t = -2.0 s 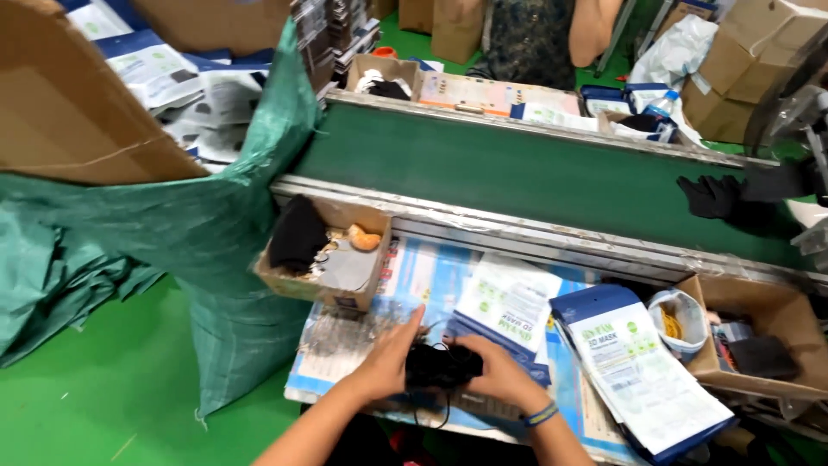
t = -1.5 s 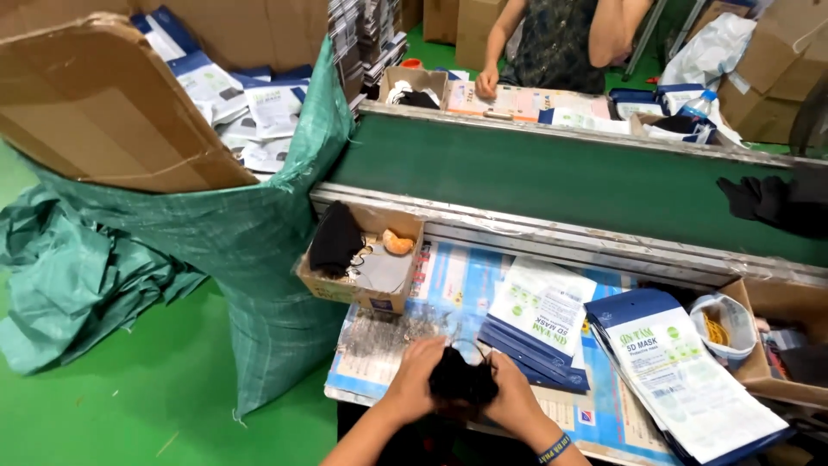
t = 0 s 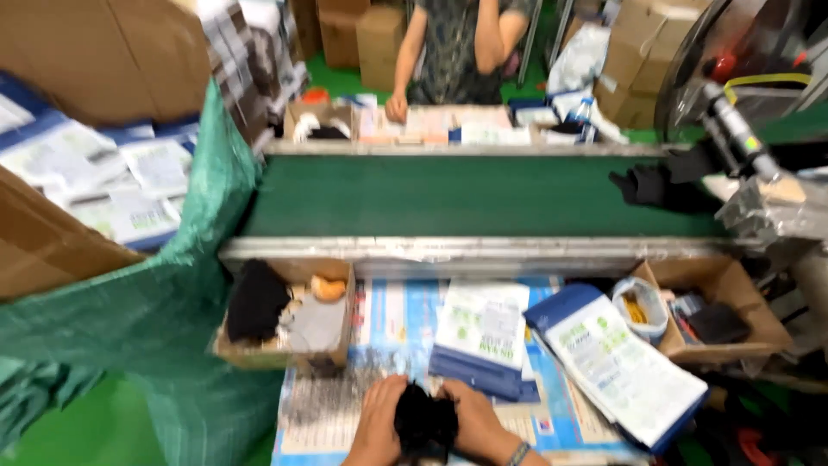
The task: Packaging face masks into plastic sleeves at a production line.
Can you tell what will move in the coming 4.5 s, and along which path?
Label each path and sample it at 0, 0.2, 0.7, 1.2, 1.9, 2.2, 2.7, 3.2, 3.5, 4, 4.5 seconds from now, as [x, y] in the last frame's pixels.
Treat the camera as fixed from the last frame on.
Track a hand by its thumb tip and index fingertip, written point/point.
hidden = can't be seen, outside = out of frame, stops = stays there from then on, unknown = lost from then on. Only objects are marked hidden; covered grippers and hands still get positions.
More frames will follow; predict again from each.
stack of black face masks: [426, 419] [423, 425] [468, 450] outside [442, 422] [442, 415] [432, 434] hidden hidden hidden hidden
white and blue mask sleeve: [480, 334] [480, 334] [480, 334] [476, 353] [483, 369] [484, 369] [481, 392] outside outside outside outside
left hand: [396, 419]/[403, 384] [406, 420]/[404, 384] [439, 462]/[450, 427] [472, 456]/[468, 400] [440, 415]/[452, 393] [439, 402]/[452, 376] [442, 428]/[440, 413] outside/[484, 459] outside outside/[473, 455] [484, 450]/[476, 448]
right hand: [435, 421]/[441, 401] [436, 427]/[441, 403] [468, 456]/[461, 442] [484, 402]/[482, 391] [484, 386]/[467, 378] [479, 383]/[469, 367] [446, 446]/[442, 400] outside/[438, 457] outside [523, 448]/[521, 441] [566, 421]/[559, 418]

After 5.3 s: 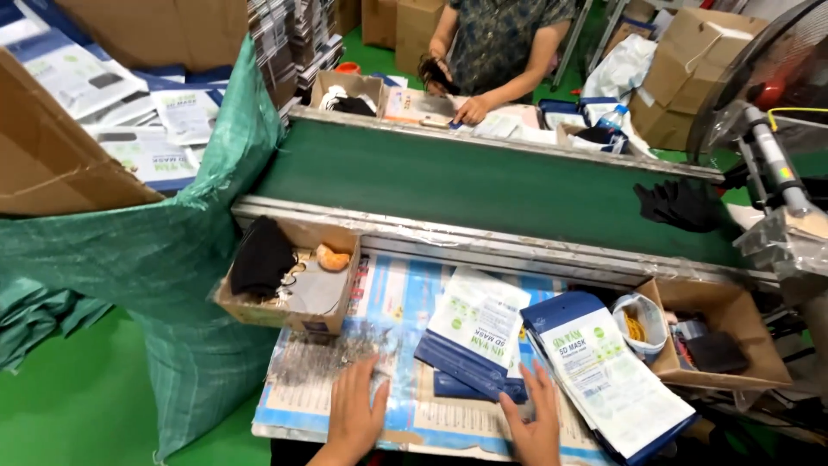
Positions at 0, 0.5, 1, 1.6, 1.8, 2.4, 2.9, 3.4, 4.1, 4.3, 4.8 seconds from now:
stack of black face masks: [679, 205] [679, 205] [679, 205] [577, 195] [511, 191] [508, 203] [434, 387] [423, 396] [413, 415] [372, 422] [449, 424]
left hand: [382, 383]/[372, 356] [378, 382]/[368, 354] [383, 386]/[376, 362] [388, 378]/[384, 363] [445, 275]/[441, 255] [505, 209]/[491, 185] [419, 400]/[426, 351] [415, 416]/[407, 375] [404, 435]/[405, 383] [376, 413]/[387, 396] [454, 417]/[464, 372]

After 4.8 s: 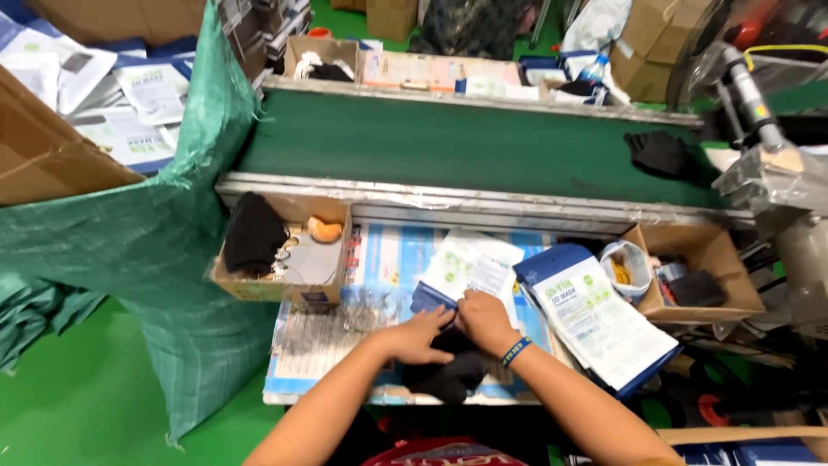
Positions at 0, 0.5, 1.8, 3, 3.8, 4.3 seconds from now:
stack of black face masks: [446, 369] [452, 378] [425, 316] hidden hidden hidden
white and blue mask sleeve: [466, 278] [468, 283] [500, 287] [478, 421] [466, 367] hidden
left hand: [451, 362]/[458, 321] [454, 375]/[452, 350] [426, 306]/[422, 295] [452, 431]/[474, 418] [431, 316]/[425, 324] [213, 199]/[187, 194]
right hand: [459, 316]/[466, 314] [463, 316]/[466, 315] [447, 309]/[448, 282] [474, 417]/[466, 394] [542, 346]/[538, 338] [520, 336]/[520, 332]

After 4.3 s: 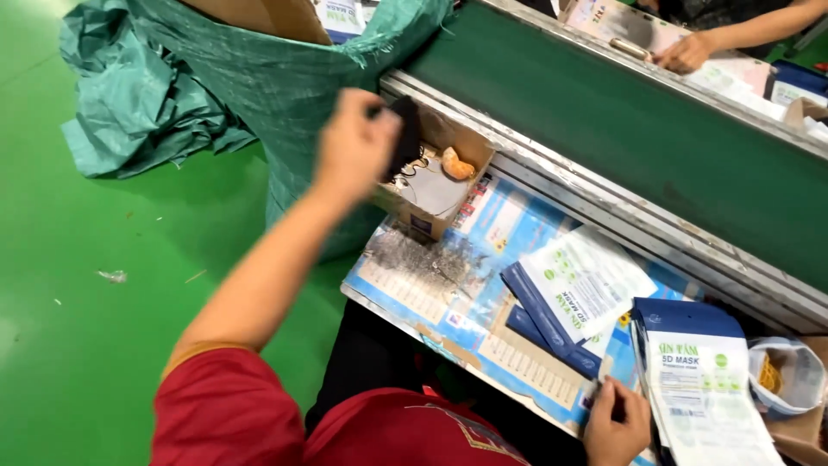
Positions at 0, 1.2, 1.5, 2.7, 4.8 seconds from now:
left hand: [386, 111]/[366, 97] [378, 183]/[340, 126] [424, 224]/[400, 176] [413, 297]/[412, 274] [427, 298]/[424, 276]
right hand: [609, 384]/[611, 381] [596, 387]/[598, 384] [609, 386]/[609, 385] [631, 251]/[644, 231] [566, 367]/[613, 352]

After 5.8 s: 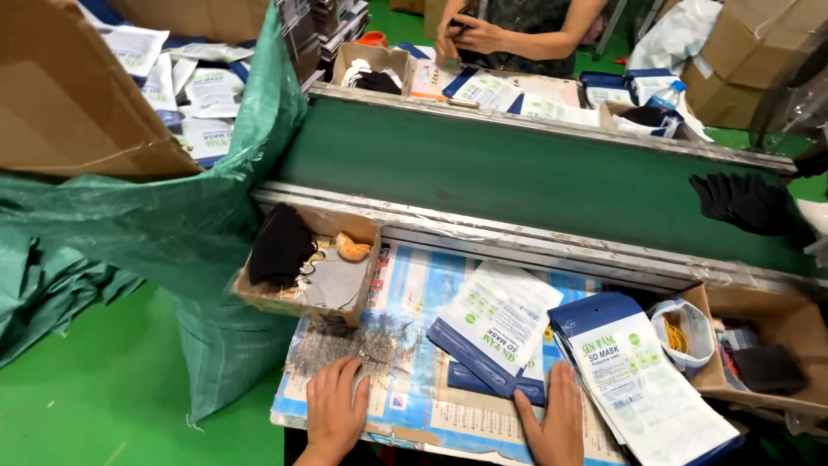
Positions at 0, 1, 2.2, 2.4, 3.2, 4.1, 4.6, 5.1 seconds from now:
stack of black face masks: [743, 203] [743, 203] [600, 172] [543, 163] [531, 213] [443, 426] outside [459, 440]
left hand: [366, 382]/[357, 359] [368, 376]/[367, 359] [386, 319]/[380, 305] [411, 314]/[410, 291] [522, 221]/[510, 157] [427, 405]/[427, 371] outside/[418, 434] [464, 426]/[471, 391]
right hand: [519, 395]/[561, 365] [518, 400]/[557, 377] [597, 187]/[630, 181] [547, 179]/[571, 170] [557, 227]/[552, 203] [447, 418]/[455, 393] [482, 393]/[477, 380] [482, 364]/[486, 363]

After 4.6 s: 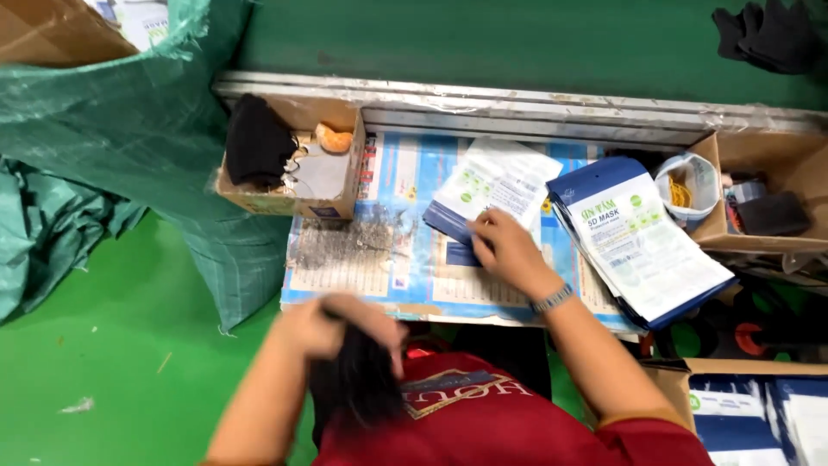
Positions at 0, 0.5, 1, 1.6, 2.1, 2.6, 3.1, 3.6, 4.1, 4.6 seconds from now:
stack of black face masks: [354, 373] [453, 299] [461, 294] [463, 301] [429, 246] [399, 237] [447, 251] [442, 242] hidden hidden
white and blue mask sleeve: [493, 192] [494, 194] [491, 191] [487, 187] [486, 220] [492, 209] [496, 200] [502, 228] [457, 335] [485, 324]
left hand: [396, 315]/[406, 288] [457, 289]/[464, 260] [464, 287]/[461, 263] [468, 290]/[468, 269] [424, 238]/[434, 216] [387, 226]/[399, 200] [442, 234]/[450, 218] [451, 228]/[453, 222] [469, 347]/[487, 326] [477, 312]/[475, 284]
right hand: [470, 254]/[466, 243] [473, 234]/[477, 233] [477, 234]/[482, 234] [476, 219]/[477, 203] [480, 217]/[469, 211] [490, 222]/[484, 198] [472, 224]/[463, 217] [448, 251]/[448, 223] [450, 353]/[438, 304] [493, 301]/[491, 294]

